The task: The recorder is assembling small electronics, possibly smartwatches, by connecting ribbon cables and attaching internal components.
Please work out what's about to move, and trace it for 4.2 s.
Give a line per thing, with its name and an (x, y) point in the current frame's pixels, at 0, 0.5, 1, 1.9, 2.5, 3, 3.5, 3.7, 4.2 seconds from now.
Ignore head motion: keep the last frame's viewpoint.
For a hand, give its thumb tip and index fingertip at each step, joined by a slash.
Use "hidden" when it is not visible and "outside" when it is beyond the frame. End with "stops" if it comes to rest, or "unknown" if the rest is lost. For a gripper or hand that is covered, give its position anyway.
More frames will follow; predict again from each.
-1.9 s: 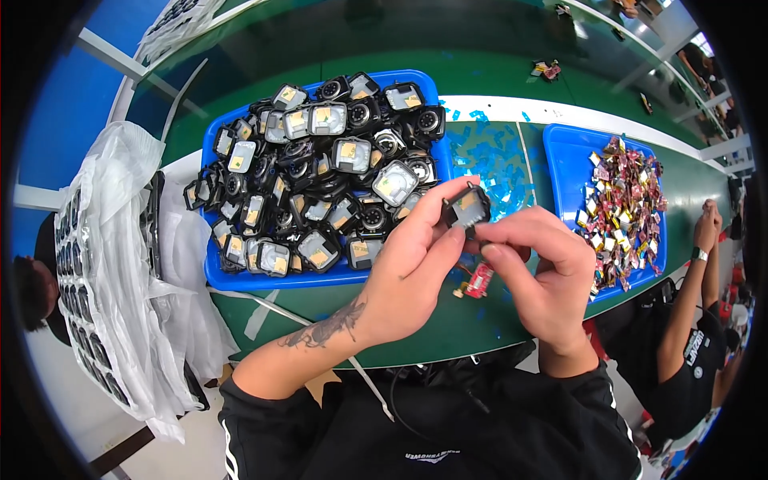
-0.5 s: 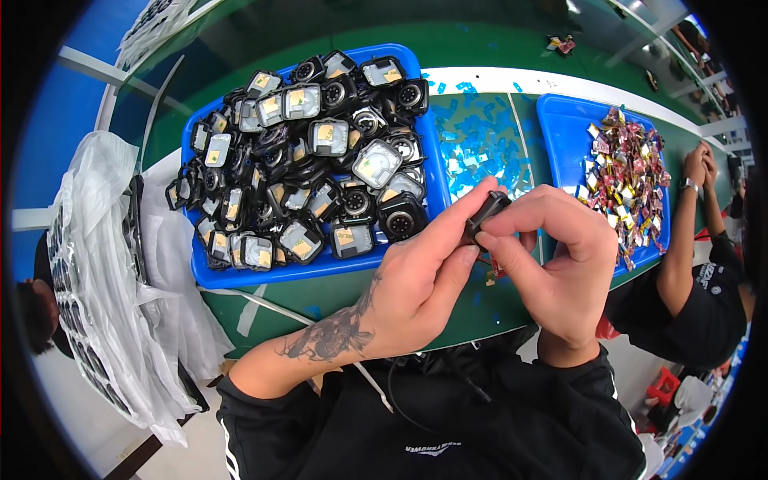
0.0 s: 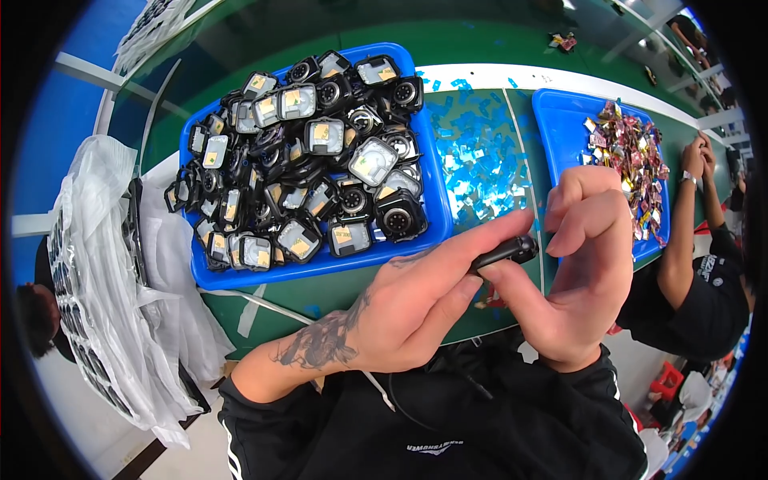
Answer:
black smartwatch case: (504, 253) (454, 191) (458, 241) (463, 224) (456, 230) (453, 228) (441, 231) (431, 217) (456, 37)
red circuit board with battery: (492, 295) (478, 245) (493, 280) (476, 254) (460, 248) (449, 242) (440, 247) (423, 232) (448, 35)
left hand: (464, 276)/(508, 209) (443, 221)/(437, 148) (449, 266)/(489, 249) (445, 269)/(478, 224) (456, 265)/(461, 201) (447, 255)/(450, 198) (445, 251)/(453, 203) (447, 248)/(416, 161) (297, 258)/(308, 219)
right hand: (493, 262)/(558, 250) (486, 289)/(510, 232) (501, 284)/(514, 263) (490, 250)/(513, 219) (477, 244)/(505, 197) (461, 245)/(481, 180) (458, 243)/(466, 191) (468, 223)/(468, 165) (467, 33)/(481, 26)

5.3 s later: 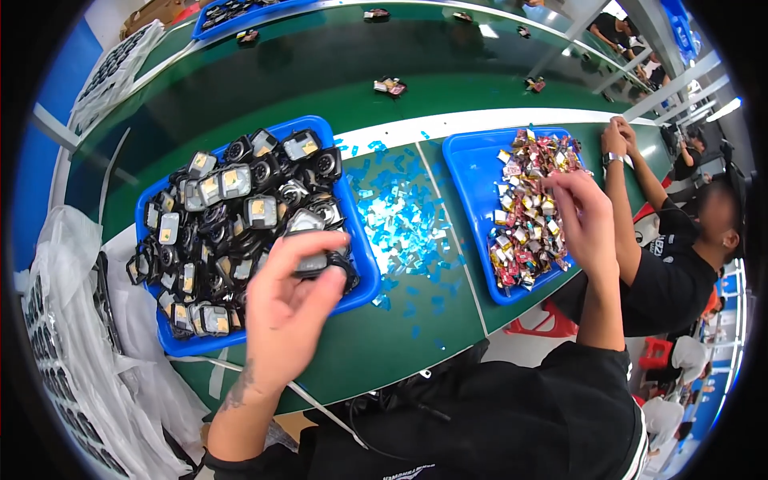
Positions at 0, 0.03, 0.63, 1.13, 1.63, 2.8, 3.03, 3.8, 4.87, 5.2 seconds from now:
black smartwatch case: (312, 260) (317, 269) (376, 265) (400, 295) (372, 276) (359, 262) (361, 245) (374, 253) (402, 276) (350, 244)
red circuit board with battery: hidden hidden (429, 293) (426, 302) (417, 299) (397, 283) (387, 282) (388, 292) (395, 310) (368, 288)
left hand: (341, 276)/(337, 233) (350, 282)/(351, 243) (409, 308)/(406, 294) (400, 316)/(401, 304) (403, 308)/(393, 301) (379, 286)/(382, 249) (367, 269)/(356, 211) (373, 283)/(367, 227) (378, 301)/(394, 253) (337, 265)/(333, 215)
right hand: (554, 195)/(548, 188) (553, 197)/(546, 190) (440, 287)/(430, 277) (429, 293)/(427, 292) (426, 292)/(423, 293) (413, 264)/(411, 250) (399, 267)/(396, 257) (385, 268)/(383, 260) (396, 286)/(434, 263) (377, 312)/(395, 260)

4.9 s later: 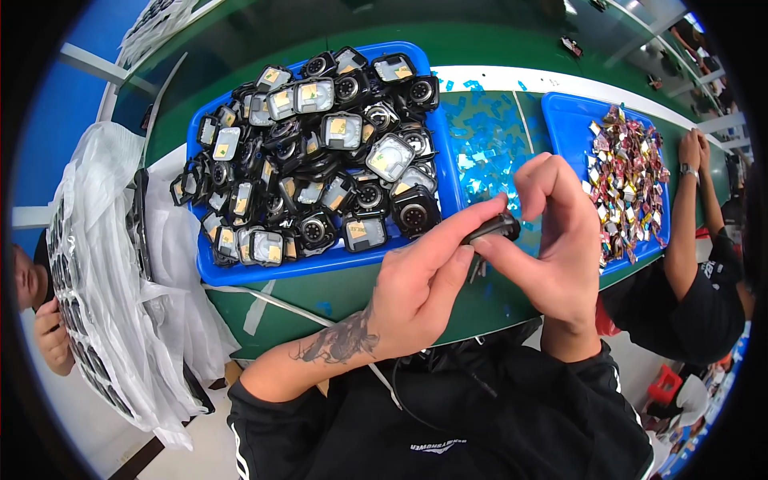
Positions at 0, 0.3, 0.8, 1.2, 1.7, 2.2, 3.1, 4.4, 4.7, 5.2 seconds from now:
black smartwatch case: (492, 229) (445, 180) (461, 209) (460, 225) (465, 211) (463, 221) (483, 33) hidden (559, 36) (559, 36)
red circuit board with battery: (478, 266) (457, 234) (490, 249) (499, 237) (493, 223) (488, 222) (487, 24) hidden (560, 32) (560, 32)
left hand: (461, 253)/(485, 201) (426, 203)/(424, 147) (451, 248)/(479, 217) (457, 253)/(468, 239) (454, 246)/(473, 198) (454, 246)/(470, 196) (333, 164)/(344, 110) unknown
right hand: (483, 239)/(530, 220) (455, 266)/(493, 209) (500, 255)/(510, 234) (505, 244)/(509, 235) (494, 236)/(509, 195) (492, 231)/(506, 191) (484, 45)/(494, 28) (424, 118)/(410, 67) (336, 121)/(337, 89) (351, 196)/(330, 158)

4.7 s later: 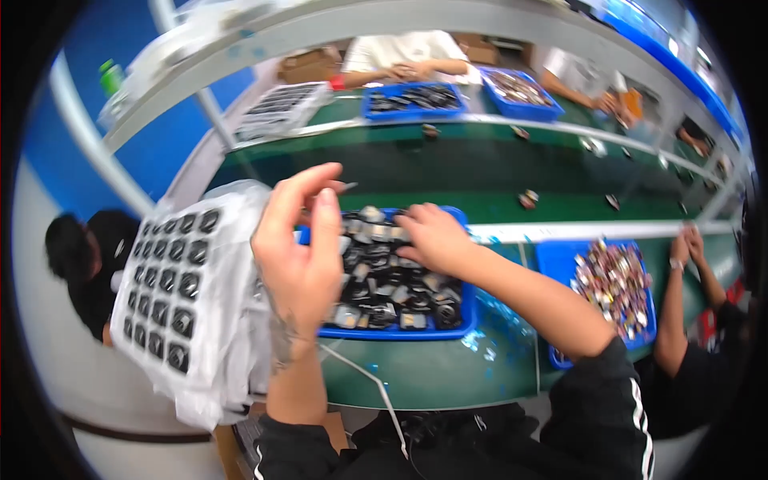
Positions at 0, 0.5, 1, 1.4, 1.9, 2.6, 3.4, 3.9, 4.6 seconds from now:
black smartwatch case: hidden (383, 257) (405, 292) (426, 289) (466, 299) (463, 306) (459, 309) (453, 315) (455, 291)
red circuit board with battery: hidden hidden hidden (583, 257) (489, 313) (483, 320) (483, 315) (481, 325) (495, 307)
left hand: (315, 209)/(314, 175) (376, 254)/(396, 247) (411, 282)/(416, 269) (444, 309)/(452, 291) (479, 327)/(480, 316) (473, 322)/(481, 321) (476, 330)/(476, 319) (473, 329)/(471, 326) (452, 307)/(460, 274)
right hand: (397, 252)/(401, 232) (408, 291)/(402, 268) (597, 233)/(599, 231) (582, 261)/(585, 256) (492, 312)/(500, 307) (496, 313)/(487, 296) (488, 308)/(487, 300) (504, 302)/(505, 288) (505, 312)/(513, 301)

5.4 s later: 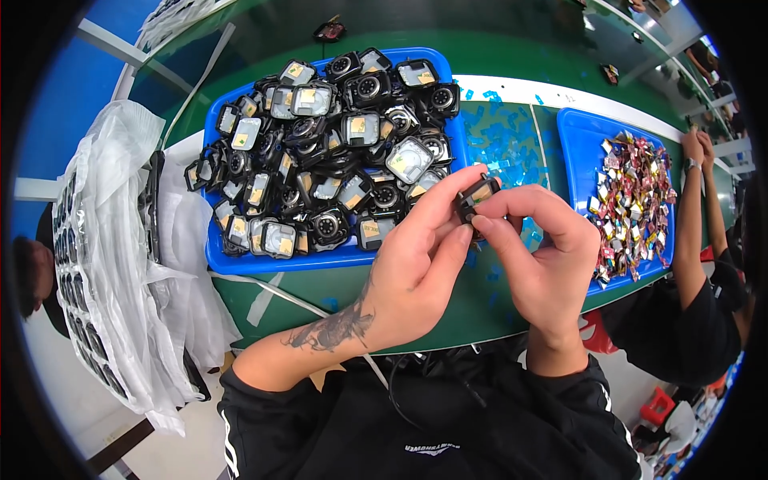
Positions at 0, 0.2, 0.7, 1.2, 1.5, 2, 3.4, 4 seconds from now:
black smartwatch case: (478, 198) (475, 198) (483, 209) (478, 197) (480, 200) (476, 217) (482, 218) (491, 226)
red circuit board with battery: (478, 240) (476, 237) (485, 239) (494, 240) (489, 243) (504, 252) (497, 250) (495, 253)
left hand: (464, 235)/(474, 172) (460, 237)/(470, 173) (461, 248)/(480, 179) (462, 236)/(460, 152) (455, 235)/(477, 195) (458, 254)/(482, 232) (465, 256)/(488, 202) (465, 250)/(489, 212)
right hand: (482, 221)/(488, 210) (480, 222)/(484, 214) (485, 233)/(500, 239) (521, 254)/(541, 214) (492, 255)/(499, 232) (503, 248)/(512, 239) (502, 248)/(535, 241) (489, 237)/(522, 211)

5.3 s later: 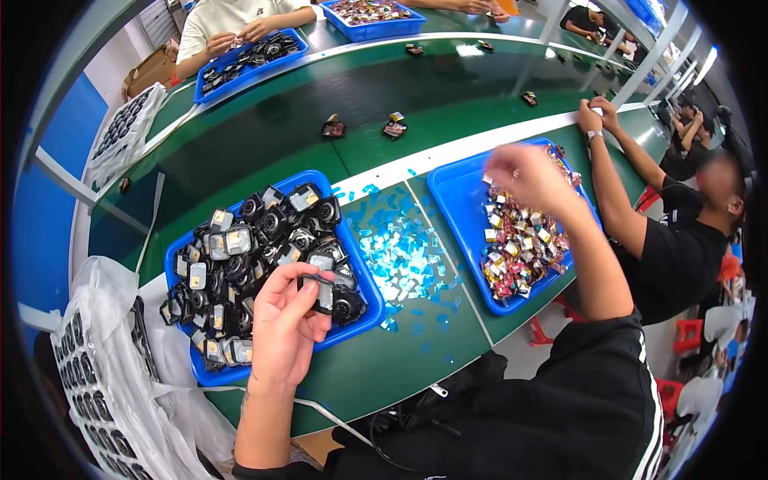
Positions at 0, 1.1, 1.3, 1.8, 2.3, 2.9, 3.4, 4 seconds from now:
black smartwatch case: (317, 294) (351, 299) (345, 303) (370, 336) (348, 309) (358, 315) (370, 317) (375, 291)
red circuit board with battery: hidden (405, 304) (405, 314) (389, 312) (390, 317) (389, 309) (402, 324) (391, 322)
left hand: (310, 285)/(312, 273) (390, 327)/(387, 297) (373, 325)/(385, 300) (384, 331)/(389, 328) (379, 317)/(377, 306) (387, 320)/(384, 315) (398, 329)/(399, 325) (374, 317)/(364, 268)
right hand: (489, 177)/(492, 175) (414, 271)/(404, 274) (400, 276)/(394, 280) (396, 287)/(373, 296) (405, 302)/(394, 282) (396, 308)/(399, 302) (404, 317)/(389, 306) (389, 304)/(385, 300)

